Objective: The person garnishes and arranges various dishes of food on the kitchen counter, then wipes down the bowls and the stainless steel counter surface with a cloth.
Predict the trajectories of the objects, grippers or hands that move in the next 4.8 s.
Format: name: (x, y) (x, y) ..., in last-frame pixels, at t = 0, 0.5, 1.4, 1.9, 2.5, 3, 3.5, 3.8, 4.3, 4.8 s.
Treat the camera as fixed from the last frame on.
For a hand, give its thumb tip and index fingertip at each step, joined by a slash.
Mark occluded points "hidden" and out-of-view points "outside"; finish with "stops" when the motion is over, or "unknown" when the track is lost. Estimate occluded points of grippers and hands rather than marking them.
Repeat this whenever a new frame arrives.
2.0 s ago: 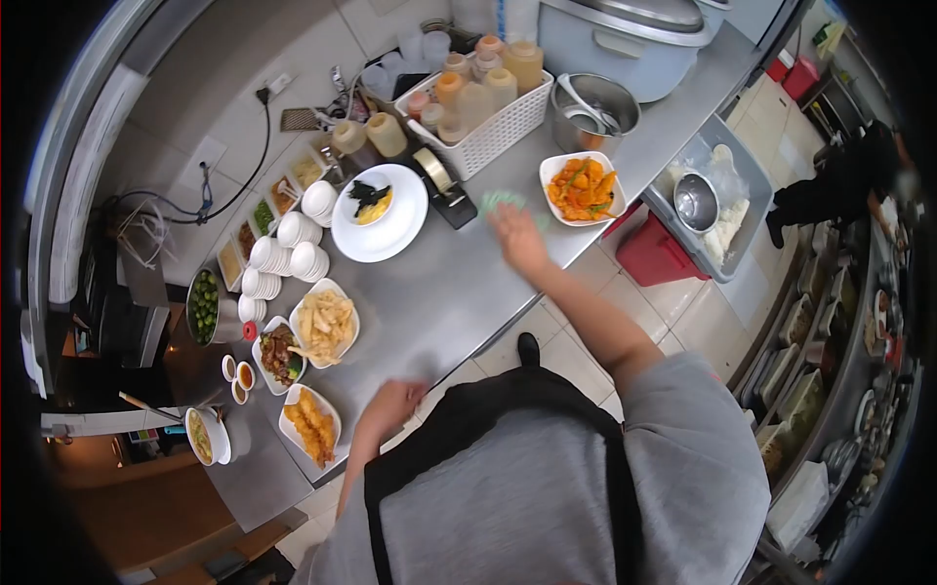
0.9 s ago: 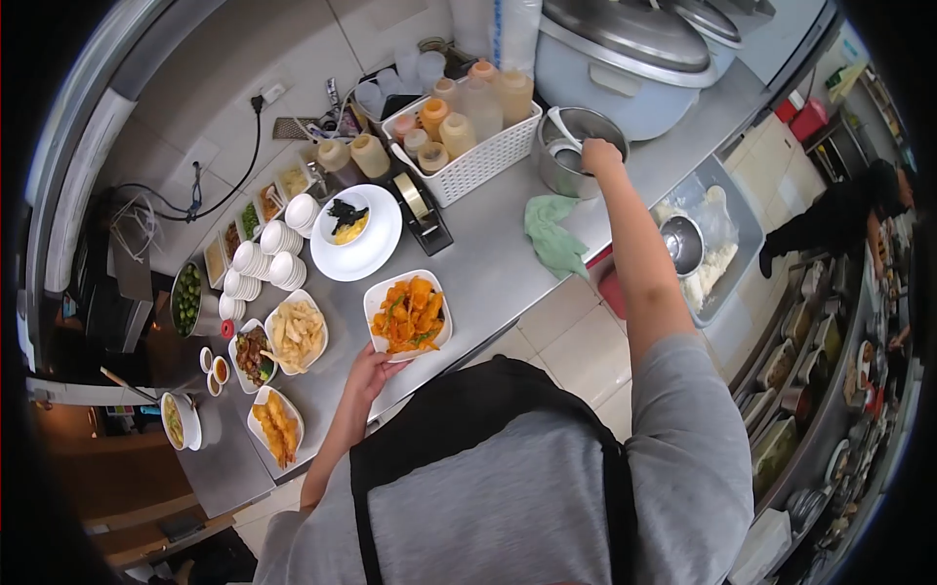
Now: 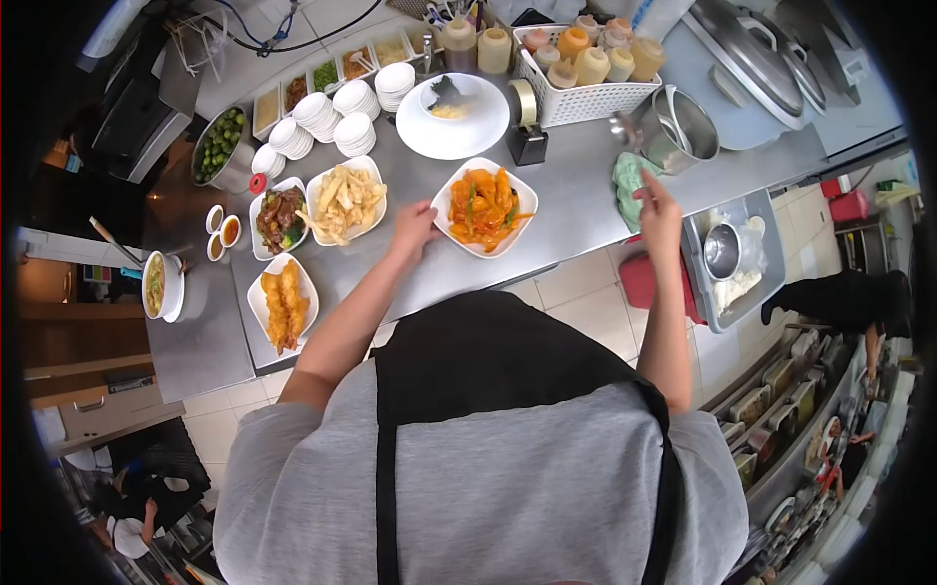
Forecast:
white square bowl of orange stir-fry: (485, 208) (497, 215) stops
metal spoon: (627, 137) (534, 197) (498, 198) (529, 203) (523, 205) (519, 222) (530, 212) (536, 206) (661, 150) (668, 125)
left hand: (438, 211)/(444, 205) (479, 251)/(487, 244) (474, 249)/(484, 245) (474, 249)/(484, 245) (473, 250)/(483, 245) (473, 250)/(483, 246) (472, 249)/(482, 245) (473, 249)/(483, 244) (471, 249)/(481, 244) (441, 224)/(441, 216)
right hand: (648, 200)/(644, 174) (561, 244)/(555, 227) (547, 234)/(525, 213) (559, 257)/(550, 229) (557, 255)/(544, 229) (558, 261)/(539, 237) (570, 270)/(553, 241) (570, 265)/(555, 238) (662, 188)/(657, 167) (667, 139)/(669, 139)

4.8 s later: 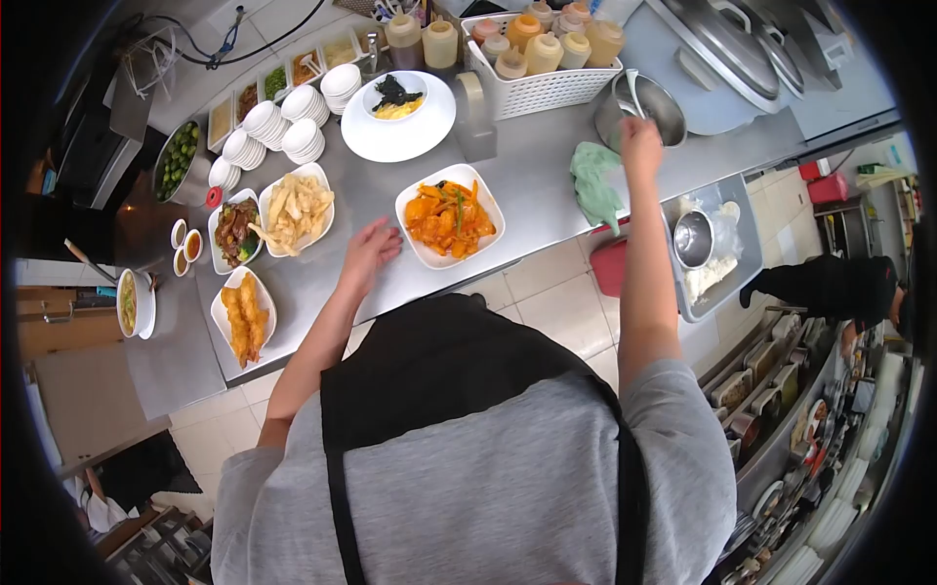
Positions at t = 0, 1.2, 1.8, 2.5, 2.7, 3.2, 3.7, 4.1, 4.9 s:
white square bowl of orange stir-fry: (449, 216) (455, 219) (456, 218) (441, 220) (441, 219) (438, 223) (437, 223) (437, 223) (427, 219)
green cleaning cloth: (596, 184) (504, 182) (510, 177) (545, 202) (515, 214) (518, 212) (513, 207) (510, 209) (527, 203)
left hand: (387, 229)/(388, 220) (406, 206)/(418, 188) (406, 208)/(417, 193) (393, 230)/(393, 220) (406, 189)/(409, 172) (388, 214)/(396, 201) (392, 221)/(403, 209) (391, 221)/(403, 209) (381, 201)/(376, 186)
right hand: (627, 126)/(629, 126) (494, 172)/(498, 169) (502, 199)/(494, 195) (574, 179)/(579, 179) (513, 194)/(516, 187) (520, 197)/(516, 196) (493, 225)/(498, 223) (495, 224)/(479, 223) (529, 181)/(536, 175)

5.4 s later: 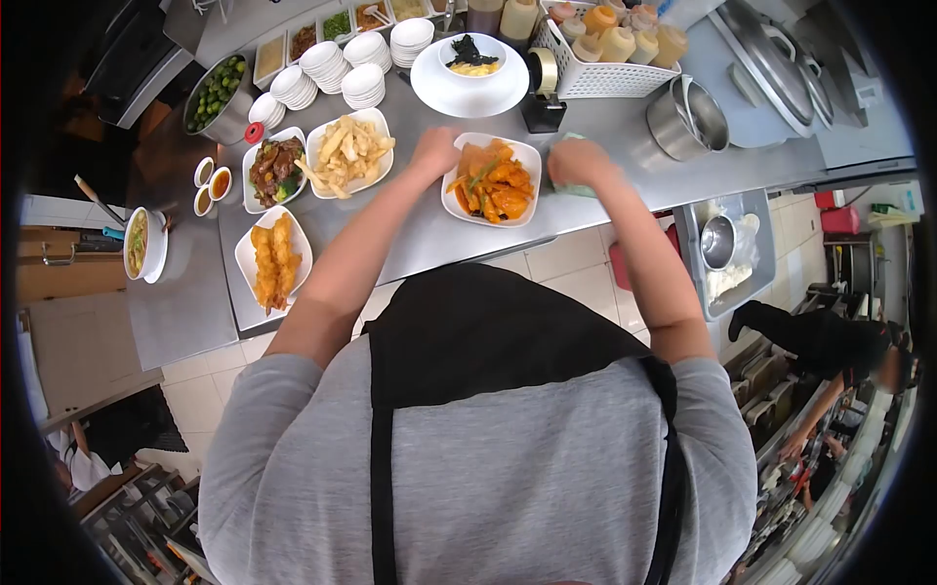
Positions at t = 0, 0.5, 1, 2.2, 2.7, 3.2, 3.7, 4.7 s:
white square bowl of orange stir-fry: (492, 180) (494, 177) (494, 174) (489, 174) (491, 175) (489, 175) (489, 175) (415, 194)
green cleaning cloth: (571, 164) (561, 191) (631, 178) (573, 179) (555, 188) (589, 138) (692, 220) (480, 228)
left hand: (454, 149)/(463, 136) (449, 157)/(455, 140) (447, 164)/(445, 143) (446, 180)/(455, 168) (449, 194)/(460, 175) (446, 195)/(455, 176) (446, 195)/(453, 176) (371, 242)/(377, 218)
right hand: (556, 159)/(551, 156) (563, 190)/(561, 191) (628, 186)/(635, 166) (567, 184)/(561, 180) (544, 206)/(541, 201) (568, 140)/(588, 124) (688, 218)/(695, 210) (512, 248)/(485, 238)

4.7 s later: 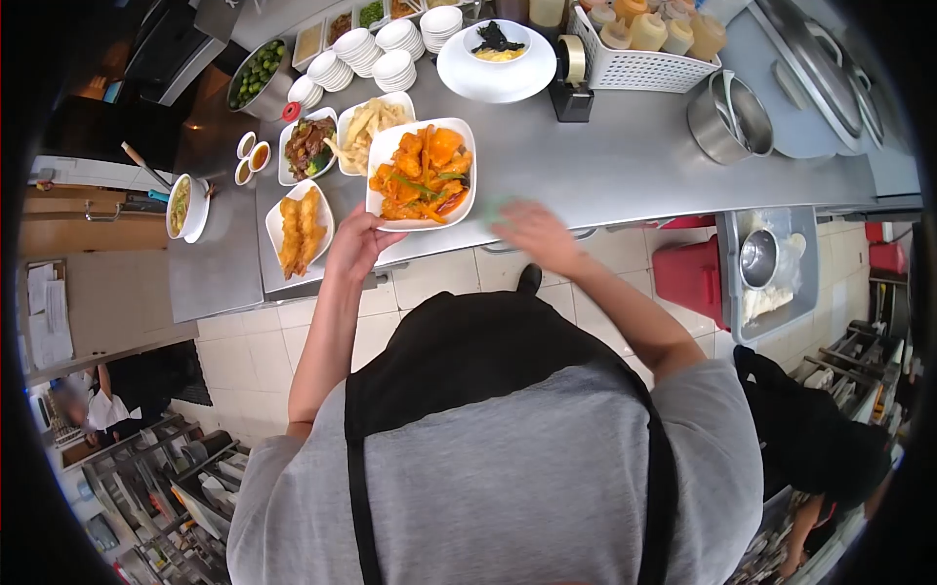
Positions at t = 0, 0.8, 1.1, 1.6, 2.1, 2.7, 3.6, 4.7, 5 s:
white square bowl of orange stir-fry: (422, 174) (402, 215) (336, 192) (285, 125) (288, 92) (310, 65) (307, 59) (233, 195) (230, 221)
green cleaning cloth: (502, 215) (451, 260) (490, 194) (486, 186) stops
small white garnish spoon: (408, 2) (408, 2) (408, 2) outside (411, 2) outside (348, 20) hidden hidden
left hand: (379, 218)/(389, 196) (371, 249)/(387, 224) (315, 228)/(322, 201) (273, 174)/(280, 154) (271, 137)/(282, 122) (293, 102)/(303, 89) (291, 97)/(304, 87) (233, 243)/(237, 221) (232, 266)/(236, 244)
right hand: (526, 237)/(498, 224) (433, 223)/(409, 210) (449, 166)/(453, 156) outside outside outside (353, 12)/(325, 6) unknown

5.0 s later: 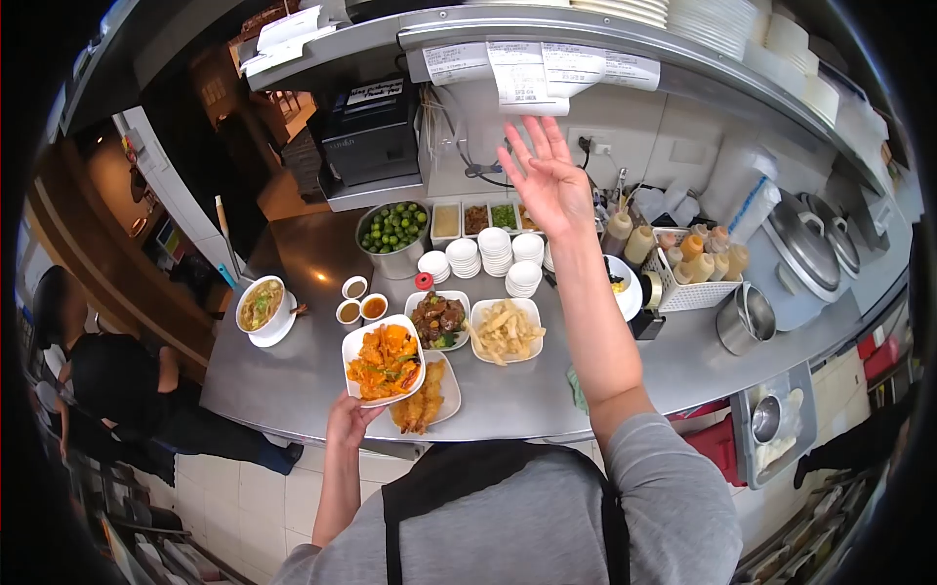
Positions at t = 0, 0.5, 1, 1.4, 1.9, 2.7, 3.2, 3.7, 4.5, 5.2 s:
white square bowl of orange stir-fry: (384, 361) (408, 370) (442, 385) (524, 410) (589, 418) (684, 334) stops
green cleaning cloth: (577, 389) (577, 389) (577, 389) (631, 392) (690, 394) (734, 462) (746, 422) (746, 363) (760, 366) (640, 369)
left hand: (360, 401)/(365, 382) (378, 407)/(384, 389) (406, 414)/(415, 395) (476, 422)/(490, 407) (549, 427)/(561, 417) (668, 350)/(668, 342) (653, 374)/(656, 365) (654, 387)/(663, 377) (654, 384)/(662, 372) (561, 431)/(567, 417)
right hand: (536, 163)/(544, 115) (543, 166)/(550, 120) (538, 329)/(530, 329) (573, 415)/(575, 401) (695, 396)/(699, 388) (730, 471)/(735, 465) (740, 438)/(746, 432) (747, 376)/(753, 366) (754, 372)/(759, 354) (624, 389)/(628, 365)

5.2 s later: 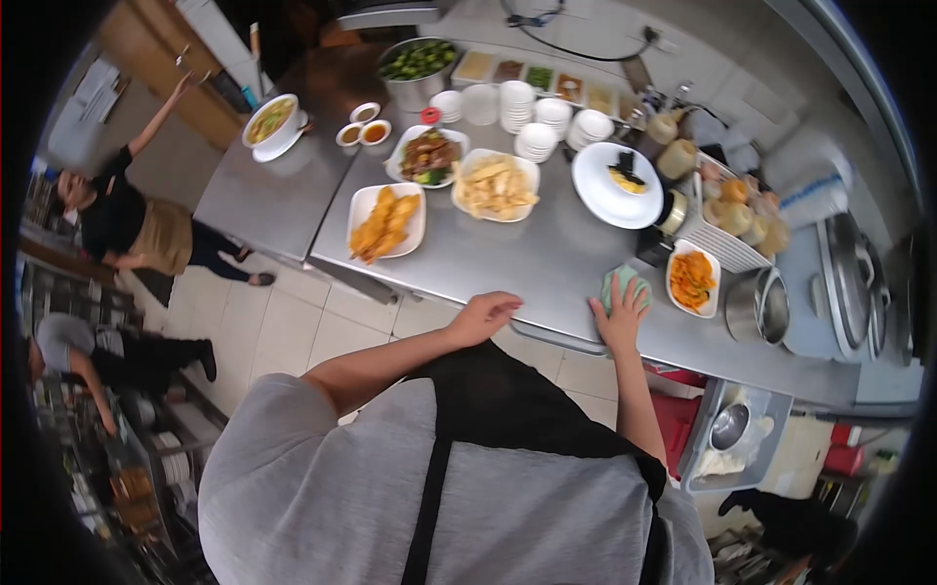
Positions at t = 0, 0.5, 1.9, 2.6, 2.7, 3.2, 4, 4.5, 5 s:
green cleaning cloth: (625, 288) (429, 275) (542, 275) (542, 275) (542, 275) (542, 275) (542, 275) (544, 283) (450, 328)
small white cup of orange sauce: (375, 133) (375, 133) (373, 133) (330, 169) (330, 171) (344, 155) stops
small fried food stick: hidden hidden (373, 154) (373, 154) (373, 154) (373, 152) (410, 198) (531, 402) (575, 389)
left hand: (507, 313)/(520, 300) (330, 254)/(336, 247) (324, 224)/(340, 208) (305, 185)/(315, 185) (305, 183)/(316, 183) (316, 168)/(326, 168) (316, 168)/(321, 161) (516, 302)/(529, 285) (435, 335)/(441, 330)
right hand: (599, 301)/(614, 278) (423, 292)/(407, 267) (364, 146)/(378, 122) (326, 179)/(332, 156) (327, 179)/(330, 158) (383, 150)/(387, 143) (419, 223)/(421, 218) (534, 414)/(534, 410) (570, 399)/(568, 397)

